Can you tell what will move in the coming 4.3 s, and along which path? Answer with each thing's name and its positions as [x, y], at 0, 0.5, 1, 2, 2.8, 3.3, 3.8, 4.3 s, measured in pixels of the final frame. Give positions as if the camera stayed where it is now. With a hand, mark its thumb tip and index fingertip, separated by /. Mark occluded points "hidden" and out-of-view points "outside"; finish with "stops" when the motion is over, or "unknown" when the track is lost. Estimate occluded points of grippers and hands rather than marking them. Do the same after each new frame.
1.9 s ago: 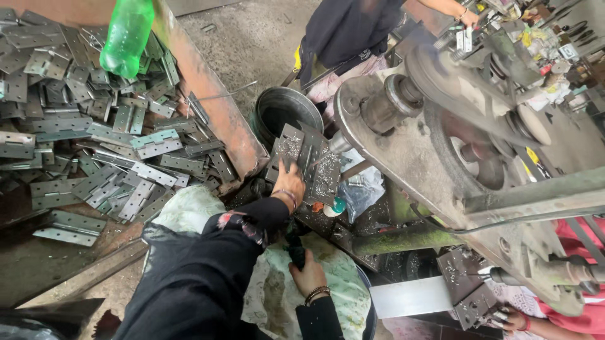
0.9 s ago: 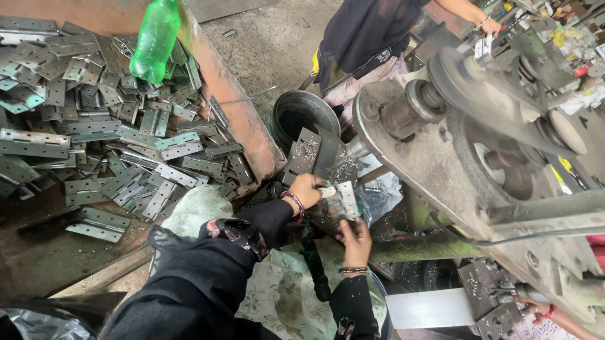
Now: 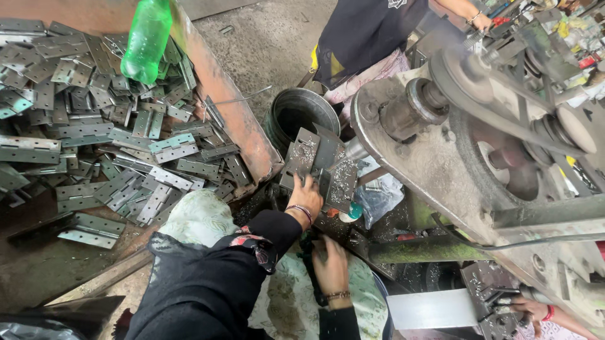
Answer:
steel hinge: [324, 170] [325, 161] [326, 158] [326, 157] [250, 167] hidden hidden hidden
steel hinge: hidden hidden hidden hidden hidden [150, 195] [177, 144] [322, 161]
drill press lever with dark green grip: [313, 257] [301, 265] [300, 269] [312, 264] [322, 258] [321, 256] [311, 257] [310, 259]
left hand: [316, 203]/[313, 196] [317, 199]/[315, 189] [318, 188]/[316, 177] [321, 187]/[318, 177] [247, 156]/[247, 147] [169, 200]/[164, 184] [198, 155]/[180, 133] [310, 209]/[309, 200]
right hand: [314, 250]/[326, 235] [295, 283]/[313, 263] [292, 277]/[310, 260] [304, 275]/[321, 260] [315, 270]/[329, 253] [313, 267]/[326, 254] [303, 270]/[318, 254] [304, 271]/[320, 254]

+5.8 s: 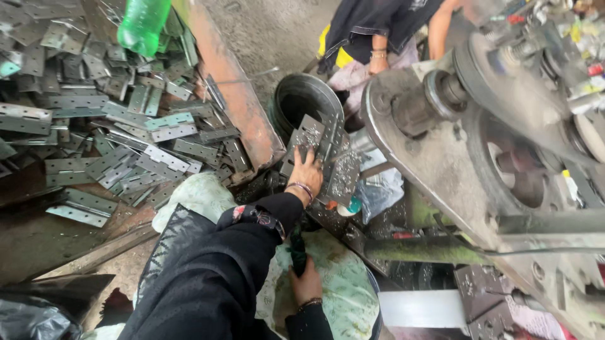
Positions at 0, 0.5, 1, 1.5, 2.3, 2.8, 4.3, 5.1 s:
drill press lever with dark green grip: [298, 256] [296, 256] [299, 252] [307, 249] [305, 245] [304, 244] [294, 254] [307, 250]
left hand: [319, 177]/[317, 168] [319, 182]/[318, 172] [322, 168]/[320, 159] [320, 174]/[319, 164] [316, 184]/[309, 179] [313, 195]/[312, 186] [317, 183]/[315, 173] [318, 171]/[316, 162]
right hand: [292, 264]/[308, 250] [287, 263]/[304, 251] [293, 260]/[308, 250] [298, 261]/[312, 250] [299, 257]/[314, 244] [298, 254]/[314, 241] [285, 263]/[302, 247] [299, 261]/[312, 248]

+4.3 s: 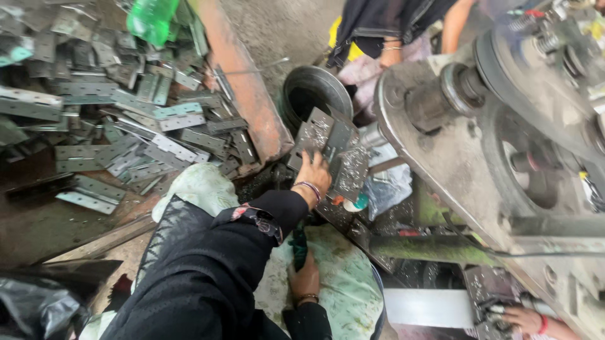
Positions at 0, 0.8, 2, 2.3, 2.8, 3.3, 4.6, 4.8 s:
steel hinge: [336, 144] [334, 140] [333, 132] hidden hidden hidden hidden hidden
steel hinge: hidden hidden hidden hidden [160, 167] [148, 159] [180, 145] [278, 146]
drill press lever with dark green grip: [299, 249] [313, 246] [318, 241] [325, 241] [324, 239] [324, 239] [317, 238] [315, 241]
left hand: [324, 179]/[322, 169] [326, 167]/[323, 158] [329, 151]/[328, 144] [201, 160]/[204, 153] [163, 180]/[163, 172] [142, 180]/[136, 165] [183, 159]/[172, 140] [264, 163]/[267, 130]
right hand: [290, 258]/[307, 243] [305, 257]/[318, 245] [310, 250]/[324, 245] [317, 251]/[332, 240] [318, 249]/[331, 238] [318, 250]/[331, 239] [309, 246]/[325, 230] [312, 226]/[332, 205]

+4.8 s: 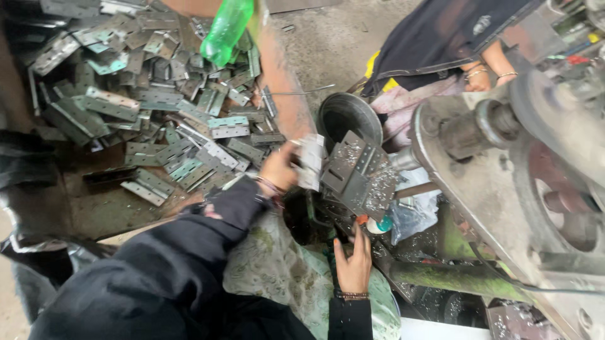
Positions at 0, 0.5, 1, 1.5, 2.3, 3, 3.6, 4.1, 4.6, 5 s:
steel hinge: [310, 161] [355, 189] [354, 204] [357, 193] [361, 162] [365, 155] [363, 163] [363, 161] [363, 159] [358, 176]
drill press lever with dark green grip: [338, 257] [338, 254] [338, 251] [337, 249] [323, 261] [320, 264] [328, 260] [332, 260] [320, 261] [335, 259]
left hand: [296, 176]/[301, 146] [357, 207]/[344, 180] [349, 205]/[347, 188] [349, 209]/[347, 191] [348, 198]/[346, 191] [351, 192]/[350, 184] [352, 190]/[350, 184] [350, 189]/[351, 180] [356, 183]/[357, 171] [345, 213]/[342, 206]
right hand: [337, 241]/[357, 223] [344, 221]/[339, 219] [355, 231]/[346, 228] [345, 241]/[353, 228] [313, 273]/[333, 255] [311, 273]/[329, 261] [319, 274]/[337, 261] [321, 272]/[336, 262] [312, 271]/[331, 260] [326, 267]/[342, 256]

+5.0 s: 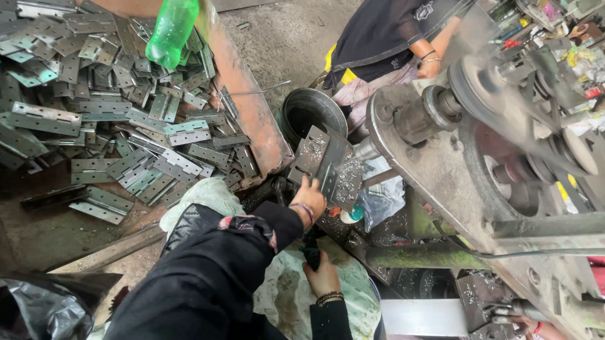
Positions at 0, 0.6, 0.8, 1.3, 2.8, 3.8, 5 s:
steel hinge: [328, 170] [330, 160] [345, 208] [331, 171] [333, 159] [331, 155] hidden
left hand: [318, 208]/[315, 201] [331, 202]/[329, 194] [333, 202]/[333, 195] [318, 190]/[318, 175] [324, 190]/[323, 181] [322, 193]/[320, 183] [179, 172]/[168, 153]
right hand: [305, 263]/[320, 250] [315, 253]/[326, 244] [345, 234]/[354, 225] [323, 214]/[328, 199] [299, 272]/[315, 258] [302, 268]/[318, 253] [311, 260]/[324, 246]

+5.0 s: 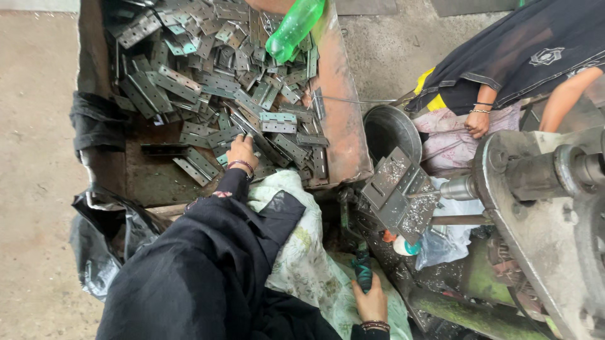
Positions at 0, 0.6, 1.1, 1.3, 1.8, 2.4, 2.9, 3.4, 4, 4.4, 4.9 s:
steel hinge: [243, 140] [325, 142] [404, 189] [403, 192] [408, 183] [408, 184] [413, 182] stops
drill press lever with dark green grip: [363, 272] [357, 272] [358, 273] [357, 272] [350, 274] [352, 272] [350, 272] [338, 274] [343, 267] [350, 273] [342, 272]
left hand: [255, 155]/[250, 135] [318, 150]/[327, 146] [387, 227]/[383, 219] [379, 223]/[376, 212] [385, 216]/[382, 209] [385, 220]/[383, 209] [386, 215]/[385, 206] [389, 212]/[389, 201] [390, 198]/[390, 190] [393, 196]/[392, 188] [395, 195]/[395, 187]
right hand: [354, 281]/[371, 272] [348, 280]/[366, 270] [347, 282]/[366, 271] [347, 280]/[365, 271] [340, 283]/[358, 272] [343, 284]/[360, 276] [341, 282]/[360, 274] [327, 285]/[347, 276] [331, 279]/[349, 273] [341, 284]/[358, 276] [333, 282]/[353, 275]

